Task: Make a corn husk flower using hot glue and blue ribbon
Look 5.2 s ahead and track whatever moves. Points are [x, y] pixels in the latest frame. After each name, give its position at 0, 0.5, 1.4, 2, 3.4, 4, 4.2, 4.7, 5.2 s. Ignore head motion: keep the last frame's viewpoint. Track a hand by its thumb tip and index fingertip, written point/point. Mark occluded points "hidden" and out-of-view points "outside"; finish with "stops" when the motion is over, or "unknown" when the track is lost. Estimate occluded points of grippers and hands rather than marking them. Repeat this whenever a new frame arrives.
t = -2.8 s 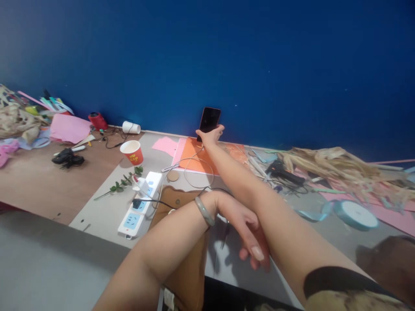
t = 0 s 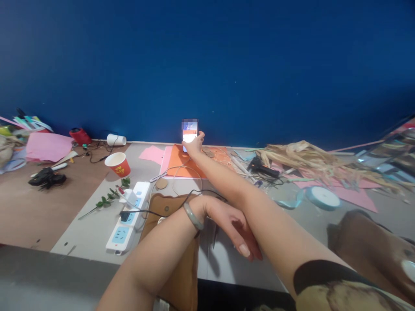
left hand: [245, 256]/[257, 263] [244, 255]/[252, 259] [241, 257]/[251, 258] [251, 252]/[259, 252] [248, 239]/[258, 240] [243, 194]/[246, 198] [251, 195]/[252, 200] [247, 177]/[243, 190] [251, 179]/[243, 189]
right hand: [184, 142]/[198, 132] [182, 142]/[198, 132] [180, 144]/[197, 132] [187, 148]/[195, 135] [197, 147]/[199, 149] [233, 168]/[228, 169] [242, 182]/[236, 183] [222, 162]/[215, 162] [200, 155]/[195, 151]

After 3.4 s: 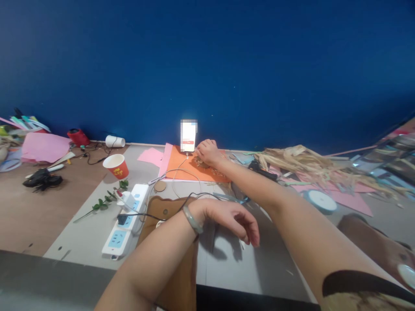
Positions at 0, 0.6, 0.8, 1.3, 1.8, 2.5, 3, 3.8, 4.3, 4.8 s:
small corn husk strip: hidden hidden hidden [240, 182] [245, 184] [236, 178] [231, 174] [236, 176] stops
left hand: [247, 244]/[257, 244] [242, 197]/[245, 201] [250, 198]/[251, 204] [246, 181]/[242, 193] [250, 183]/[242, 193] [240, 176]/[237, 188] [234, 172]/[237, 188] [237, 174]/[239, 188] stops
right hand: [196, 150]/[198, 152] [232, 172]/[227, 172] [241, 186]/[235, 186] [221, 165]/[214, 165] [199, 157]/[194, 154] [218, 165]/[218, 166] [227, 173]/[232, 173] [203, 151]/[204, 152] [205, 144]/[196, 130] [204, 140]/[196, 126]

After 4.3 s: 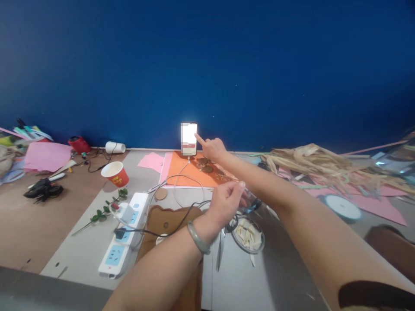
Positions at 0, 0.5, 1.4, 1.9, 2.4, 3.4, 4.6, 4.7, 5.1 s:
small corn husk strip: [242, 184] [241, 183] [235, 181] [235, 180] [218, 171] [236, 182] [244, 184] stops
left hand: [244, 181]/[245, 197] [243, 181]/[245, 196] [237, 178]/[240, 191] [236, 178]/[240, 191] [218, 168]/[232, 185] [241, 181]/[243, 198] [244, 186]/[240, 200] stops
right hand: [206, 147]/[197, 133] [205, 143]/[196, 129] [208, 156]/[197, 144] [204, 154]/[195, 142] [215, 162]/[213, 169] [239, 179]/[248, 188] [245, 186]/[244, 194] [246, 186]/[244, 195] [246, 187]/[248, 195]

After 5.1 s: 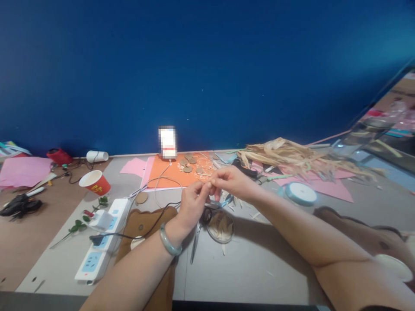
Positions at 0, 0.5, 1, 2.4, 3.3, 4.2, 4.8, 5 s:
left hand: [210, 183]/[210, 196] [210, 183]/[209, 195] [208, 183]/[209, 194] [207, 181]/[208, 194] [204, 180]/[206, 192] stops
right hand: [209, 182]/[212, 189] [209, 183]/[211, 188] [207, 182]/[209, 187] [207, 180]/[209, 186] [204, 177]/[209, 184] stops

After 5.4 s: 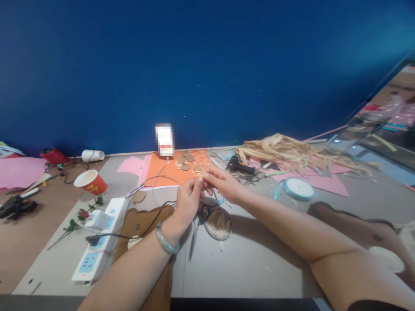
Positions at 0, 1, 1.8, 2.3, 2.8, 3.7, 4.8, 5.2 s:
right hand: [201, 173]/[205, 180] [203, 174]/[207, 181] [203, 169]/[205, 176] [202, 178]/[207, 180] [206, 180]/[211, 181] [206, 180]/[211, 181] [204, 179]/[206, 182] [208, 180]/[211, 182]

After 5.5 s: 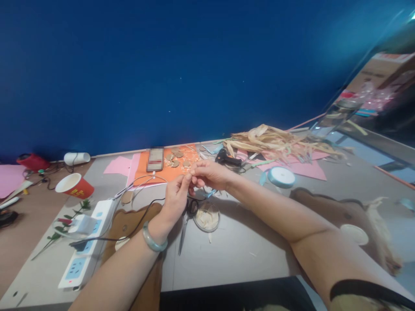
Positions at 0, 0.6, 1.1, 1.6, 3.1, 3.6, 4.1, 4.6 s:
small corn husk strip: [191, 173] [193, 176] [194, 179] [197, 180] [205, 188] [205, 188] [205, 189] [205, 185]
left hand: [190, 174]/[195, 185] [188, 183]/[191, 185] [194, 181]/[195, 187] [199, 179]/[196, 189] [206, 189]/[201, 199] [206, 190]/[202, 198] [206, 190]/[202, 198] [204, 186]/[200, 196]
right hand: [190, 173]/[194, 177] [191, 162]/[196, 174] [188, 154]/[182, 157] [201, 183]/[200, 180] [208, 188]/[211, 193] [208, 189]/[211, 194] [208, 189]/[211, 193] [211, 180]/[213, 188]

